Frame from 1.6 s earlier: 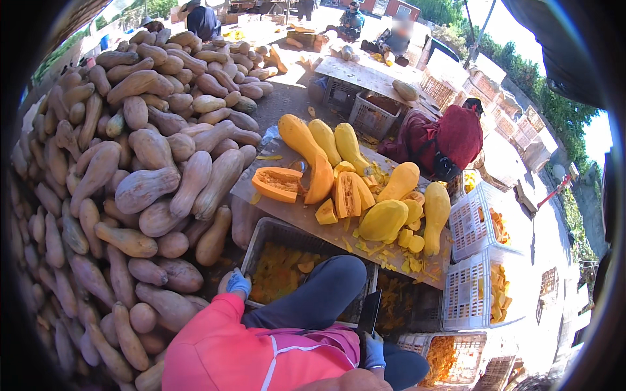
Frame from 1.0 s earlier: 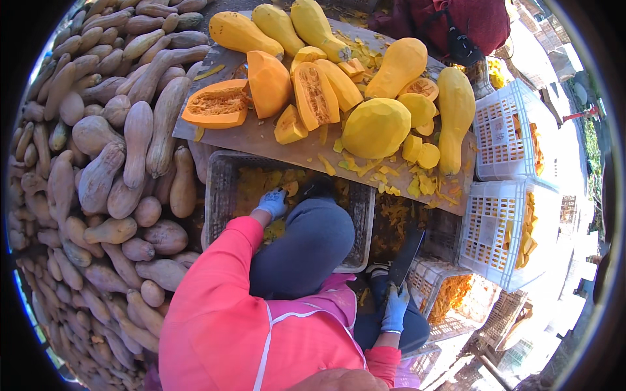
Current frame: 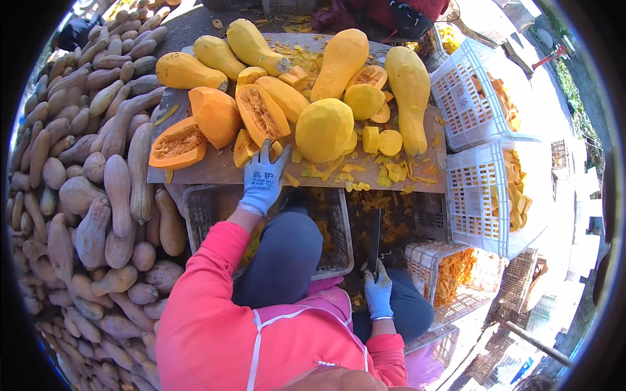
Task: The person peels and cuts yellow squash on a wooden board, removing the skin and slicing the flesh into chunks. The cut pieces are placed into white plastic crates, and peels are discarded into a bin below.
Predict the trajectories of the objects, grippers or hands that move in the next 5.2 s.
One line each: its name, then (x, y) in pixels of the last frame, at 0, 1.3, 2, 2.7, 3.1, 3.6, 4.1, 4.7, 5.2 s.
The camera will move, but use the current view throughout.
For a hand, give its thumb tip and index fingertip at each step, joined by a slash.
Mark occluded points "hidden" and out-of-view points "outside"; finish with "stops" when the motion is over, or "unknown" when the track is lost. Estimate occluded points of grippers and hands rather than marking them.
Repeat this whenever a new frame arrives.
steel cleaver: (375, 242) (347, 180) (346, 128) (348, 128) (348, 111) (340, 125) (334, 127) (322, 138) (328, 130)
left hand: (279, 174)/(283, 148) (335, 138)/(340, 101) (321, 151)/(316, 98) (354, 73)/(341, 85) (350, 65)/(337, 82) (339, 79)/(328, 91) (335, 89)/(327, 94) (328, 99)/(323, 105) (328, 89)/(321, 94)
right hand: (368, 272)/(374, 258) (350, 205)/(349, 198) (350, 178)/(355, 159) (350, 162)/(354, 155) (358, 167)/(358, 162) (345, 166)/(346, 161) (334, 171)/(334, 166) (317, 164)/(321, 166) (325, 163)/(327, 162)

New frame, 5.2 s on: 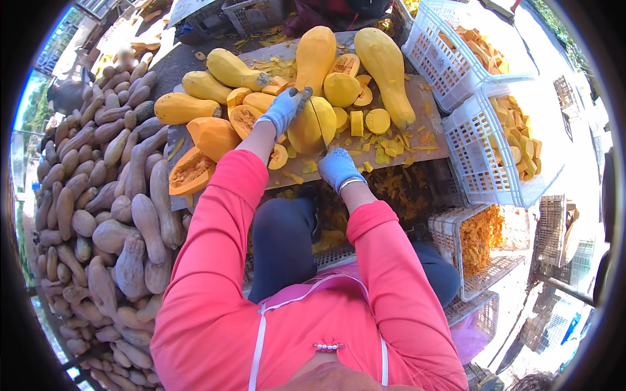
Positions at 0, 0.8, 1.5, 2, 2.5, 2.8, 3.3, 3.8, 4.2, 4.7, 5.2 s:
steel cleaver: (319, 125) (314, 134) (327, 150) (313, 146) (311, 150) (306, 149) (298, 148) (323, 150) (328, 169) (333, 173) (332, 172)
oval peeled yellow squash: (312, 125) (309, 136) (322, 155) (306, 148) (306, 150) (298, 155) (285, 155) (278, 163) (285, 167) (280, 165) (288, 137)
left hand: (308, 89)/(305, 95) (301, 99)/(299, 103) (309, 121)/(308, 124) (294, 115)/(295, 119) (295, 121)/(294, 124) (295, 128)/(289, 122) (281, 142)/(264, 128) (258, 182)/(251, 156) (263, 186)/(255, 158) (254, 172)/(257, 150) (267, 119)/(269, 104)
right hand: (323, 156)/(326, 154) (326, 160)/(328, 160) (336, 180)/(338, 180) (323, 172)/(325, 173) (323, 172)/(326, 171) (321, 176)/(322, 177) (315, 174)/(318, 174) (332, 182)/(333, 176) (337, 199)/(338, 188) (356, 204)/(355, 186) (352, 204)/(349, 188)

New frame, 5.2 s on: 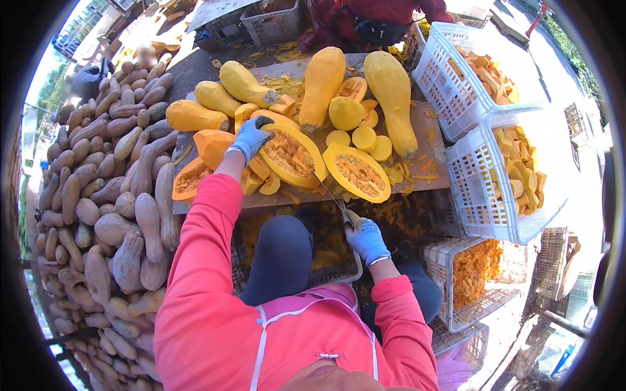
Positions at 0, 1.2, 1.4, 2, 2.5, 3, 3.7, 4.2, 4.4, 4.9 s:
steel cleaver: (331, 194) (332, 198) (320, 179) (317, 176) (328, 191) (329, 197) (320, 183) (324, 190) (344, 206) (346, 207)
oval peeled yellow squash: (291, 155) (299, 164) (300, 164) (303, 166) (300, 166) (296, 158) (308, 169) (311, 181) (308, 193) (294, 209)
left hand: (272, 136)/(275, 121) (289, 151)/(291, 137) (290, 149)/(291, 136) (293, 150)/(294, 137) (331, 159)/(332, 142) (333, 162)/(336, 146) (300, 170)/(270, 158) (313, 179)/(304, 172) (311, 182)/(320, 180) (315, 197)/(326, 193)
right hand: (347, 227)/(346, 211) (338, 218)/(341, 209) (337, 211)/(342, 207) (340, 205)/(342, 205) (337, 210)/(339, 211) (335, 214)/(335, 214) (329, 205)/(331, 204) (339, 219)/(342, 217) (356, 226)/(357, 213) (365, 226)/(361, 207)

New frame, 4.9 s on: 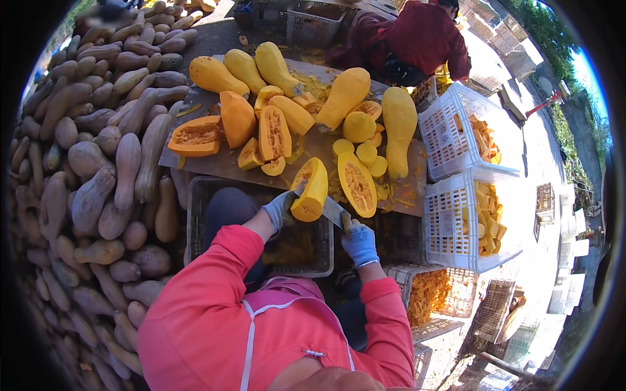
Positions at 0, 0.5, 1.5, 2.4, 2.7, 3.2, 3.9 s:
steel cleaver: (331, 209) (298, 170) (387, 182) (420, 197) (414, 201) (408, 197) (422, 211)
oval peeled yellow squash: (309, 190) (306, 181) (314, 155) (360, 183) (360, 183) (360, 183) hidden
yellow squash half with seeds: (357, 185) (357, 185) (357, 185) (357, 189) (287, 128) (295, 138) (295, 138)
left hand: (305, 192)/(316, 191) (297, 198)/(307, 198) (302, 151)/(294, 151) (342, 198)/(343, 188) (283, 133)/(284, 131) (306, 166)/(303, 169) (383, 153)/(395, 158)
right hand: (344, 230)/(345, 213) (325, 203)/(329, 191) (385, 216)/(384, 212) (407, 224)/(407, 216) (405, 227)/(405, 220) (400, 223)/(400, 216) (411, 235)/(415, 231)

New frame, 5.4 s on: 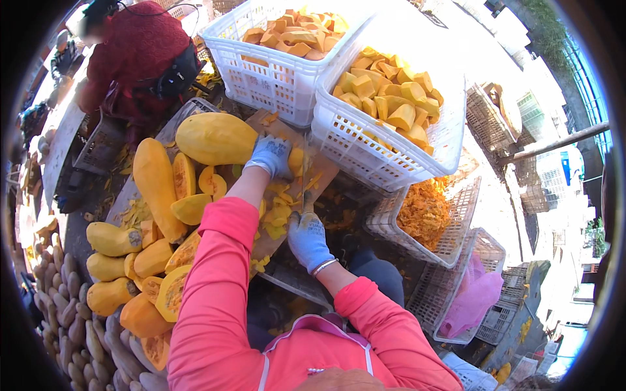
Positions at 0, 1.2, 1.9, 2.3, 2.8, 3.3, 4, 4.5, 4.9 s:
steel cleaver: (306, 171) (308, 151) (310, 151) (302, 178) (256, 205) (286, 200) (214, 258) (216, 260) (225, 239)
long peeled yellow squash: (233, 143) (230, 142) (231, 146) (227, 155) (241, 157) (221, 146) (226, 166) stops
small round squash end slice: hidden hidden (329, 173) (329, 173) (329, 173) (329, 173) hidden hidden (390, 65)
left hand: (288, 177)/(285, 148) (290, 178)/(286, 148) (291, 178)/(285, 147) (287, 192)/(281, 150) (307, 196)/(310, 172) (254, 214)/(248, 197) (237, 272)/(222, 264) (236, 273)/(228, 263) (245, 251)/(237, 241)
right hand: (294, 215)/(307, 194) (304, 179)/(303, 189) (298, 189)/(301, 191) (308, 209)/(311, 198) (296, 257)/(295, 223) (311, 261)/(312, 222) (341, 229)/(340, 228) (343, 229)/(343, 229) (399, 75)/(400, 44)

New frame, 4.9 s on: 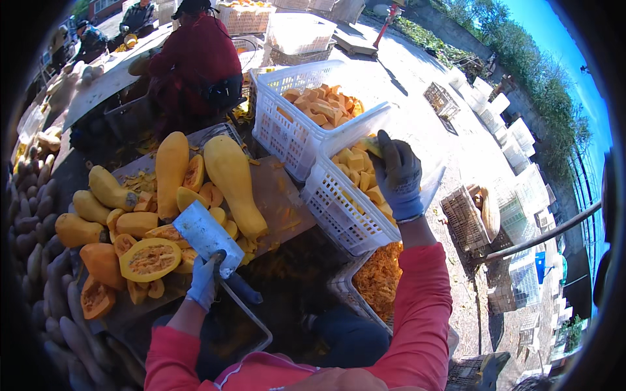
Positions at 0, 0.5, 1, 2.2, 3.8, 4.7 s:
steel cleaver: (208, 238) (239, 253) (286, 222) (253, 223) (282, 245) (298, 250)
left hand: (220, 254)/(217, 244) (254, 264)/(256, 258) (267, 260)/(262, 241) (250, 258)/(247, 241) (254, 262)/(254, 250) (250, 224)/(225, 212)
right hand: (376, 153)/(381, 131) (278, 300)/(276, 260) (296, 251)/(296, 244) (273, 239)/(274, 235) (307, 248)/(310, 241) (314, 273)/(318, 269)

